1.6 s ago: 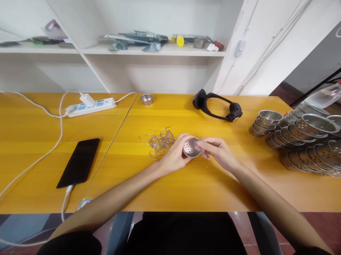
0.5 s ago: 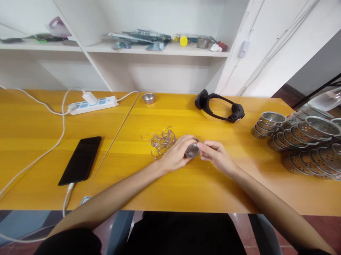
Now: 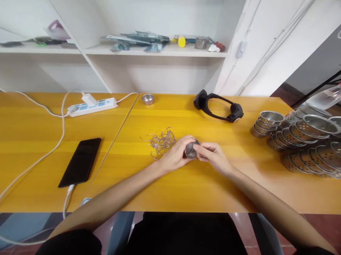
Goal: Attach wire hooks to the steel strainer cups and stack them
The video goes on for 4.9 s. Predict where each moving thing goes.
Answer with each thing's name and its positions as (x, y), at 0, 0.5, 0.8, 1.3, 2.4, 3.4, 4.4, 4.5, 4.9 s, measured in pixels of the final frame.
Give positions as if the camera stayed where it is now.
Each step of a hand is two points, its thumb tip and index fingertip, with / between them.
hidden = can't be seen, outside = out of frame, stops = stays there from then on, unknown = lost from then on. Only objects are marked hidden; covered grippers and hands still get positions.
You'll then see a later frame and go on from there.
small perforated steel strainer cup: (192, 150) (191, 152) (192, 152) (191, 151) (192, 153) (192, 150) (147, 95) stops
left hand: (196, 157)/(197, 142) (195, 156)/(198, 143) (196, 157)/(198, 143) (196, 159)/(197, 142) (195, 159)/(197, 146) (197, 157)/(198, 139) (153, 97)/(141, 89) (153, 97)/(141, 89) (154, 97)/(144, 91)
right hand: (195, 146)/(202, 158) (197, 144)/(202, 156) (196, 145)/(203, 157) (196, 147)/(199, 158) (196, 147)/(200, 159) (197, 146)/(198, 147) (194, 149)/(192, 152) stops

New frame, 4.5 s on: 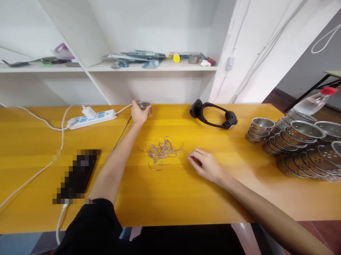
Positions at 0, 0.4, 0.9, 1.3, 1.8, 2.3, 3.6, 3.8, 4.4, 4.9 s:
small perforated steel strainer cup: (263, 125) (263, 125) (263, 125) (261, 124) (253, 125) (255, 124) (191, 152) stops
left hand: (150, 107)/(138, 100) (151, 108)/(141, 102) (148, 116)/(136, 110) (143, 119)/(138, 117) (143, 119)/(138, 118) (144, 120)/(139, 117) (173, 145)/(172, 147) (169, 146)/(169, 148) (166, 147)/(167, 149) (168, 141)/(170, 143)
right hand: (189, 158)/(188, 161) (189, 159)/(188, 162) (232, 128)/(234, 119) (255, 127)/(253, 127) (247, 126)/(249, 126) (247, 126)/(253, 126) (190, 159)/(196, 157) (193, 155)/(197, 155) (194, 153)/(195, 154) (188, 162)/(191, 144)

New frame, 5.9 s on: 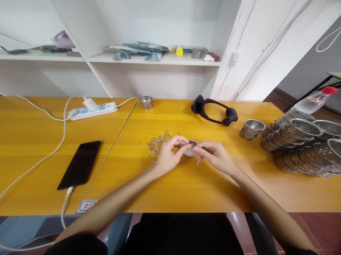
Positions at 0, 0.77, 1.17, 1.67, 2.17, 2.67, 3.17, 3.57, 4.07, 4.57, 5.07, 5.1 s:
small perforated steel strainer cup: (191, 149) (190, 148) (188, 149) (189, 151) (188, 150) (188, 150) (188, 154) (185, 154) (185, 158) (186, 158) (195, 152) (195, 153)
thin curved wire hook: (197, 155) (198, 147) (196, 148) (195, 149) (195, 149) (194, 149) (196, 155) (192, 156) (192, 159) (192, 158) hidden hidden
left hand: (189, 145)/(188, 144) (194, 154)/(193, 137) (195, 158)/(193, 138) (195, 160)/(195, 140) (195, 159)/(194, 140) (195, 159)/(194, 140) (198, 178)/(192, 140) (178, 152)/(190, 146) (179, 152)/(190, 150) (181, 153)/(191, 150) (199, 166)/(196, 136) (198, 165)/(196, 136)
right hand: (195, 149)/(193, 153) (198, 142)/(199, 152) (198, 143)/(201, 156) (198, 144)/(201, 157) (197, 144)/(201, 157) (197, 145)/(200, 157) (198, 148)/(208, 162) (191, 156)/(200, 169) (191, 160)/(201, 172) (191, 158)/(200, 171) (194, 151)/(196, 158) (193, 152)/(195, 159)

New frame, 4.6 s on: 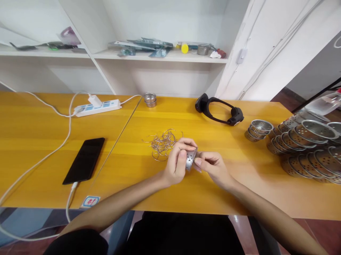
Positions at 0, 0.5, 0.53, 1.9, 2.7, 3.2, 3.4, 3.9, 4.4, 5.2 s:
small perforated steel strainer cup: (190, 158) (199, 152) (199, 153) (151, 95) stops
small perforated steel strainer cup: (261, 127) (261, 127) (261, 127) (261, 127) (260, 126) (260, 125) (261, 127) (262, 123) (193, 142) (193, 146)
left hand: (185, 153)/(195, 150) (202, 167)/(200, 136) (202, 166)/(201, 136) (155, 100)/(151, 90) (179, 133)/(179, 128) (173, 138)/(174, 134) (174, 139)/(174, 135) (174, 138)/(175, 134) (177, 144)/(172, 143) (178, 142)/(178, 143)
right hand: (195, 159)/(204, 172) (198, 151)/(200, 158) (197, 152)/(199, 159) (202, 148)/(196, 147) (253, 127)/(255, 128) (252, 127)/(251, 128) (253, 130)/(253, 127) (255, 125)/(254, 121) (193, 148)/(192, 150) (191, 153)/(191, 144)

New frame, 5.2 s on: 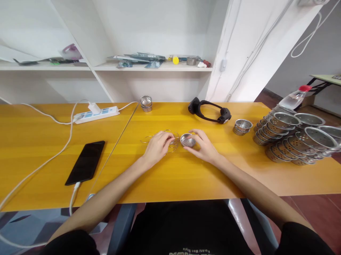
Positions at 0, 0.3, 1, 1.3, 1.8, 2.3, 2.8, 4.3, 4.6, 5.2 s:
small perforated steel strainer cup: (188, 140) (187, 140) (187, 140) (187, 142) (185, 146) (181, 146) (182, 147) (182, 147) (182, 150) (180, 150)
thin curved wire hook: (175, 140) (182, 147) (185, 147) (203, 128) (196, 137) (193, 146) (189, 147) (189, 146) (188, 149) (186, 151)
left hand: (174, 139)/(174, 140) (181, 148)/(183, 148) (183, 147)/(185, 147) (191, 152)/(187, 129) (184, 153)/(186, 135) (186, 152)/(182, 138) (186, 153)/(187, 140) (187, 153)/(187, 139) (192, 161)/(186, 140) (190, 161)/(186, 139)
right hand: (186, 148)/(186, 140) (185, 149)/(181, 150) (187, 146)/(185, 149) (203, 128)/(203, 134) (198, 134)/(195, 143) (197, 139)/(201, 151) (191, 142)/(197, 155) (191, 143)/(198, 154) (187, 145)/(198, 157) (185, 151)/(196, 160)

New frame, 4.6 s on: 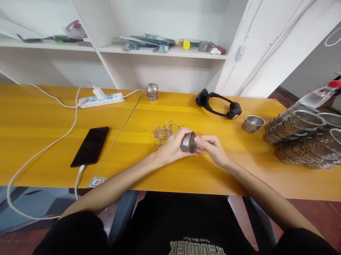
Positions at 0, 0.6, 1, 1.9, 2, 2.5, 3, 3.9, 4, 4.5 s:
small perforated steel strainer cup: (188, 142) (187, 143) (187, 143) (193, 139) (193, 140) (164, 110) (154, 101) stops
small perforated steel strainer cup: (254, 123) (254, 123) (254, 123) (254, 123) (254, 123) (254, 123) (254, 123) (256, 118) (258, 114) (196, 133)
left hand: (197, 154)/(193, 133) (195, 154)/(193, 132) (194, 155)/(193, 132) (198, 152)/(195, 127) (198, 153)/(196, 125) (170, 116)/(161, 100) (158, 106)/(146, 95) (178, 131)/(179, 131) (178, 131)/(178, 130) (175, 135)/(174, 138)
right hand: (195, 138)/(204, 151) (192, 144)/(202, 154) (190, 144)/(201, 154) (195, 138)/(193, 144) (193, 140)/(191, 143) (204, 134)/(198, 132) (199, 136)/(195, 134) (251, 122)/(249, 121) (251, 119)/(249, 118) (196, 141)/(194, 143)

